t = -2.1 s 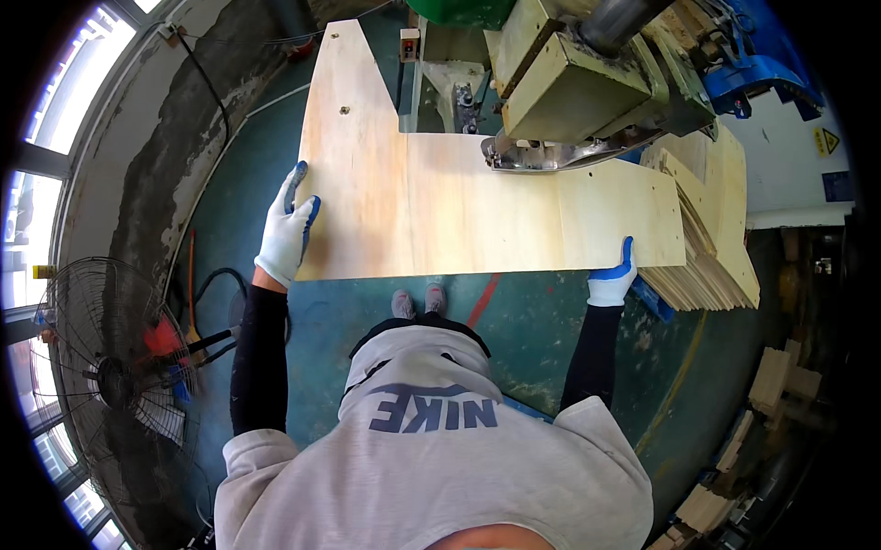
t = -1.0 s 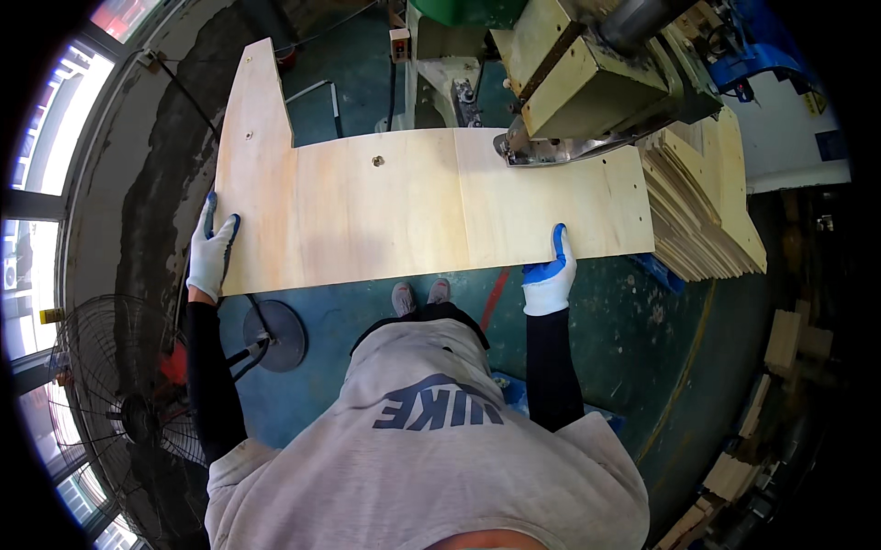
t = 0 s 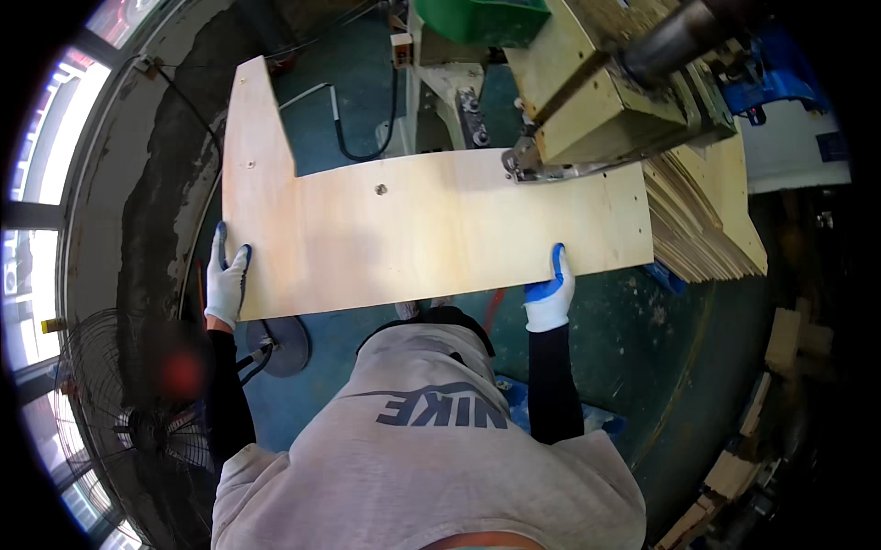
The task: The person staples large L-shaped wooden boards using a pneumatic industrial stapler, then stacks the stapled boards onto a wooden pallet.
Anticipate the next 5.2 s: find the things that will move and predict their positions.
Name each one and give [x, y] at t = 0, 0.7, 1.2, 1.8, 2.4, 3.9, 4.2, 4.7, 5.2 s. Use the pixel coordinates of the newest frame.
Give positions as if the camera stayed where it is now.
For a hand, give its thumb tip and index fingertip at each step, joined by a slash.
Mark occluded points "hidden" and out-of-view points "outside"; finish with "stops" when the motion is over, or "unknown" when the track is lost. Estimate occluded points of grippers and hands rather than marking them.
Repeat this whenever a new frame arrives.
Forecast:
L-shaped plywood board with metal inserts: [392, 234] [393, 227] [349, 267] [323, 250] [323, 235] [288, 240] [266, 238] [287, 242] [293, 214]
left hand: [250, 246]/[231, 221] [253, 235]/[228, 209] [188, 255]/[178, 239] [167, 243]/[160, 228] [175, 240]/[168, 228] [152, 260]/[146, 251] [155, 249]/[144, 240] [155, 279]/[150, 270] [151, 257]/[145, 250]
right hand: [566, 254]/[553, 240] [606, 257]/[585, 235] [582, 297]/[568, 276] [553, 287]/[545, 268] [550, 258]/[547, 243] [510, 229]/[501, 217] [522, 227]/[502, 211] [505, 228]/[499, 213] [494, 202]/[488, 197]

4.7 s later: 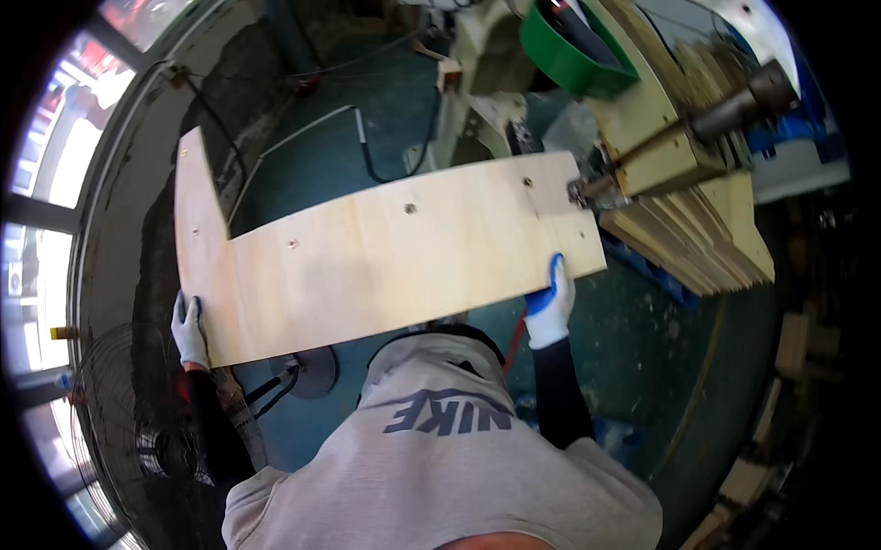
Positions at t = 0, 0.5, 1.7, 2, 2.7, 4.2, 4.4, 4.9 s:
L-shaped plywood board with metal inserts: [351, 268] [354, 239] [348, 243] [327, 247] [343, 305] [756, 280] [734, 234] [705, 189]
L-shaped plywood board with metal inserts: [741, 213] [741, 213] [741, 213] [741, 213] [741, 213] [741, 213] [741, 213] [762, 222]
left hand: [193, 297]/[186, 287] [188, 274]/[180, 265] [185, 279]/[177, 270] [194, 266]/[180, 258] [212, 319]/[204, 312] [747, 267]/[743, 256] [739, 230]/[733, 220] [715, 183]/[702, 157]
right hand: [562, 259]/[553, 245] [554, 236]/[546, 230] [548, 239]/[529, 236] [562, 242]/[538, 229] [585, 261]/[562, 246] [772, 301]/[771, 291] [760, 280]/[757, 273] [756, 256]/[756, 254]

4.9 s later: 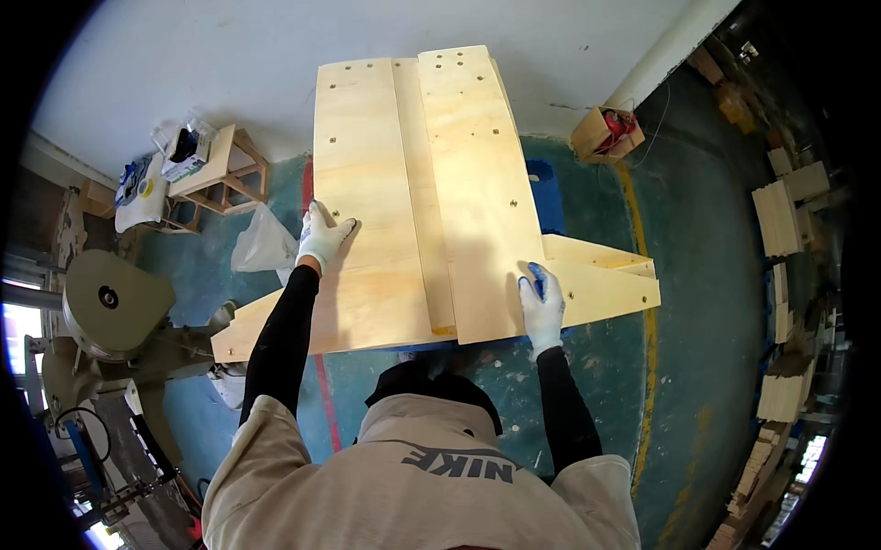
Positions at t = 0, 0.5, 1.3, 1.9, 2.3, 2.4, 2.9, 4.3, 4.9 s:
L-shaped plywood board with metal inserts: [374, 223] [392, 215] [400, 207] [399, 217] [398, 209] [392, 198] [318, 315] stops
L-shaped plywood board with metal inserts: [482, 213] [492, 193] [500, 186] [482, 175] [475, 176] [476, 174] [372, 318] stops
left hand: [351, 222]/[310, 204] [372, 226]/[332, 204] [450, 259]/[429, 232] [357, 218]/[340, 212] [356, 204]/[346, 200] [364, 199]/[357, 198] [334, 453]/[327, 449] outside outside
right hand: [524, 281]/[534, 268] [514, 245]/[537, 223] [534, 203]/[536, 219] [529, 193]/[543, 178] [517, 198]/[528, 179] [521, 193]/[533, 174] [393, 291]/[387, 279] outside outside

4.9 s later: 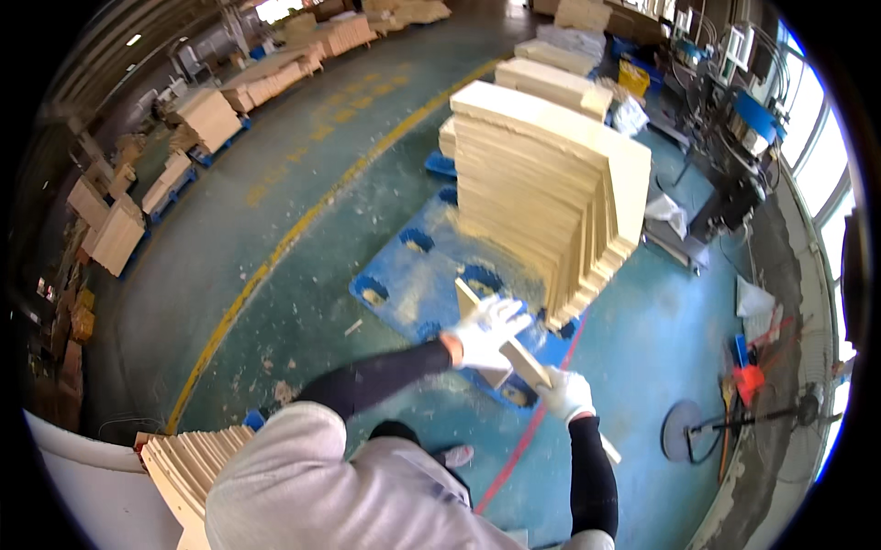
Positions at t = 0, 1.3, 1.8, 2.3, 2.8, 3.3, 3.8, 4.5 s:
L-shaped plywood board with yellow stripe: [520, 360] [681, 544] outside outside outside outside outside outside
left hand: [503, 363]/[520, 323] [630, 498]/[642, 492] outside outside outside outside outside outside
right hand: [539, 394]/[542, 379] [527, 477]/[554, 515] outside outside outside outside outside outside

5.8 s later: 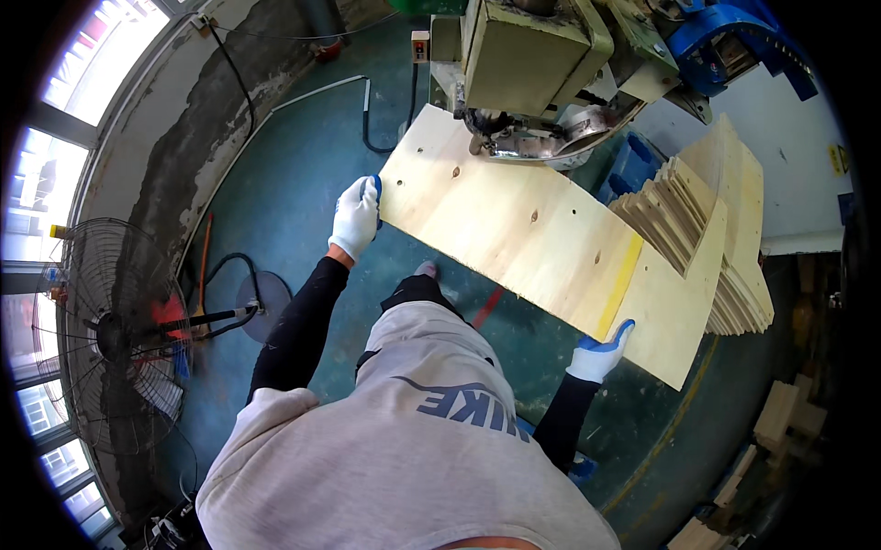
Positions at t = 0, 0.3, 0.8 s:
L-shaped plywood board with yellow stripe: [569, 258] [585, 264] [589, 264]
left hand: [370, 180]/[380, 191] [414, 176]/[418, 188] [426, 173]/[426, 182]
right hand: [631, 325]/[618, 306] [649, 345]/[640, 325] [648, 344]/[639, 324]

